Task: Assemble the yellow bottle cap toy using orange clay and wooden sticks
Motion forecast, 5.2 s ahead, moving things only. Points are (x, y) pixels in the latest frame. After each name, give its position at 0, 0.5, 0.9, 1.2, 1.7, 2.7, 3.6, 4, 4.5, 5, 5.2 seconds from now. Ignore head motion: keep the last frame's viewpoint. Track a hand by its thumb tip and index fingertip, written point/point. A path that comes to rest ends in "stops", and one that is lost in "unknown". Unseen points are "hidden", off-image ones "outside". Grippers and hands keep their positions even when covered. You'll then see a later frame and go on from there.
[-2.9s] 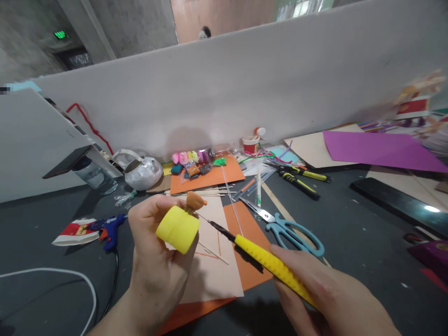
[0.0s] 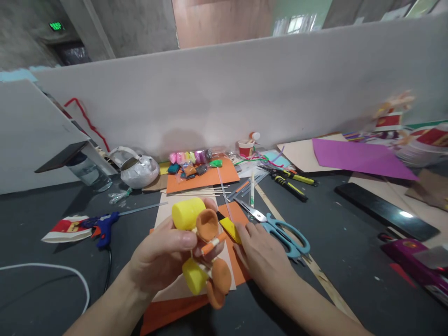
yellow bottle cap toy with orange clay: (204, 249) (222, 278) (217, 271) (219, 271) (220, 270) (215, 259) (210, 224) (201, 220) (207, 236) (206, 222) (208, 229)
yellow utility knife: (231, 230) (216, 222) stops
left hand: (198, 235)/(217, 210) (214, 238)/(236, 242) (217, 233)/(234, 244) (219, 236)/(235, 246) (218, 233)/(230, 241) (202, 231)/(219, 225) (192, 212)/(211, 205) (217, 230)/(204, 203) (217, 240)/(210, 216) (209, 222)/(207, 204) (205, 224)/(205, 218)
right hand: (231, 238)/(236, 233) (243, 245)/(236, 243) (231, 245)/(228, 254) (230, 241)/(223, 248) (232, 236)/(227, 251) (227, 233)/(223, 254) (226, 229)/(227, 222) (228, 229)/(224, 219) (229, 231)/(225, 232) (232, 225)/(228, 192) (234, 208)/(227, 208)

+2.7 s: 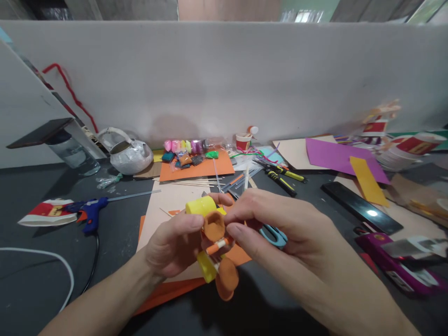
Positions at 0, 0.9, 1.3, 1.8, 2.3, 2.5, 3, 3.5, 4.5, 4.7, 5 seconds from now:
yellow bottle cap toy with orange clay: (215, 245) (212, 210) (202, 206) (207, 222) (207, 208) (208, 216) (206, 228) (178, 260) stops
left hand: (203, 217)/(219, 212) (194, 198)/(212, 192) (217, 217)/(206, 189) (214, 228)/(212, 203) (211, 208)/(208, 191) (206, 210)/(204, 205) (202, 196)/(209, 203) (165, 230)/(168, 223) (173, 234)/(176, 231) (175, 244)/(172, 243) (174, 248)/(172, 253)
right hand: (228, 220)/(224, 241) (228, 216)/(229, 209) (230, 216)/(227, 206) (230, 218)/(227, 219) (236, 212)/(234, 178) (237, 196)/(229, 196) (211, 212)/(212, 222) (176, 249)/(183, 246) (178, 236)/(184, 237) (179, 247)/(187, 246) (181, 245)/(186, 248)

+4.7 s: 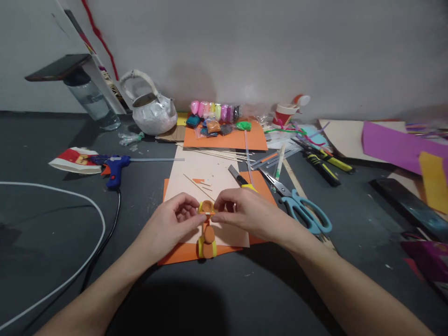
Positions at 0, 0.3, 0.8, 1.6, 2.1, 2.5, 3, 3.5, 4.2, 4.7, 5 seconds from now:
left hand: (208, 213)/(202, 211) (205, 216)/(202, 221) (206, 213)/(200, 220) (203, 213)/(202, 218) (203, 213)/(204, 220) (205, 216)/(204, 207) (204, 216)/(203, 209) (207, 216)/(208, 206) stops
right hand: (210, 216)/(217, 217) (211, 215)/(215, 219) (212, 214)/(218, 217) (211, 214)/(218, 217) (213, 213)/(218, 216) (214, 214)/(219, 216) (212, 214)/(218, 213) (212, 218)/(208, 203) (213, 218)/(207, 200) (212, 218)/(207, 203) (217, 212)/(214, 201)

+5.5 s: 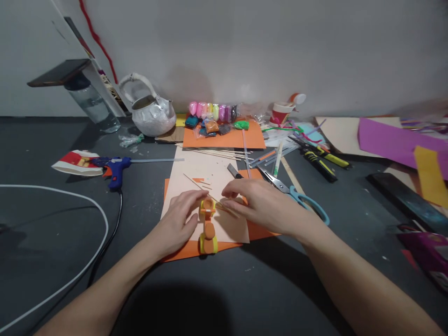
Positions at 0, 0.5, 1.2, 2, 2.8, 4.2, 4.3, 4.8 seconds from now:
yellow utility knife: (237, 175) (237, 175) (237, 175) (237, 175) (237, 175) (237, 175) (237, 175) (250, 188)
left hand: (195, 214)/(208, 195) (203, 213)/(209, 202) (205, 217)/(208, 193) (206, 216)/(210, 194) (207, 213)/(210, 200) (204, 207)/(212, 201) (201, 209)/(210, 199) (221, 239)/(205, 200)
right hand: (224, 200)/(227, 205) (212, 205)/(216, 205) (206, 204)/(209, 205) (207, 202)/(213, 205) (212, 199)/(217, 205) (222, 201)/(217, 207) (226, 192)/(224, 195) (244, 198)/(248, 188)

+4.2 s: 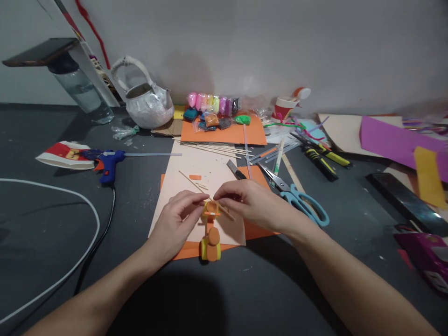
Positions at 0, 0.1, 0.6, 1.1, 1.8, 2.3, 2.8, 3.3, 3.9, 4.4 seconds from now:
yellow bottle cap toy with orange clay: (211, 230) (211, 230) (212, 229) (211, 222) (216, 215) (221, 215) (221, 215) (220, 215) (219, 216) (218, 207)
yellow utility knife: (240, 175) (240, 175) (251, 186) (261, 190) (261, 222) (259, 218) (260, 218) (259, 220) (261, 214) (262, 218)
left hand: (202, 205)/(211, 199) (199, 207)/(208, 197) (220, 239)/(203, 197) (210, 234)/(209, 200) (226, 214)/(219, 207) (224, 212)/(222, 211) (224, 214)/(222, 209) (225, 213)/(223, 210) (221, 214)/(222, 203) (209, 206)/(226, 193)
right hand: (222, 199)/(216, 205) (226, 189)/(224, 193) (244, 196)/(248, 186) (253, 202)/(257, 197) (258, 235)/(249, 236) (257, 242)/(244, 209) (263, 244)/(246, 214) (263, 244)/(245, 217) (260, 230)/(251, 221) (261, 231)/(251, 231)

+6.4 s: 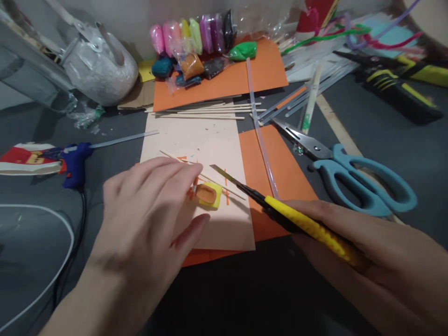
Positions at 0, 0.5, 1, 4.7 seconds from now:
yellow bottle cap toy with orange clay: (201, 194) (206, 193) (199, 190) (192, 221)
left hand: (194, 201)/(201, 167) (202, 193)/(207, 190) (195, 191)/(201, 185) (187, 202)/(200, 191)

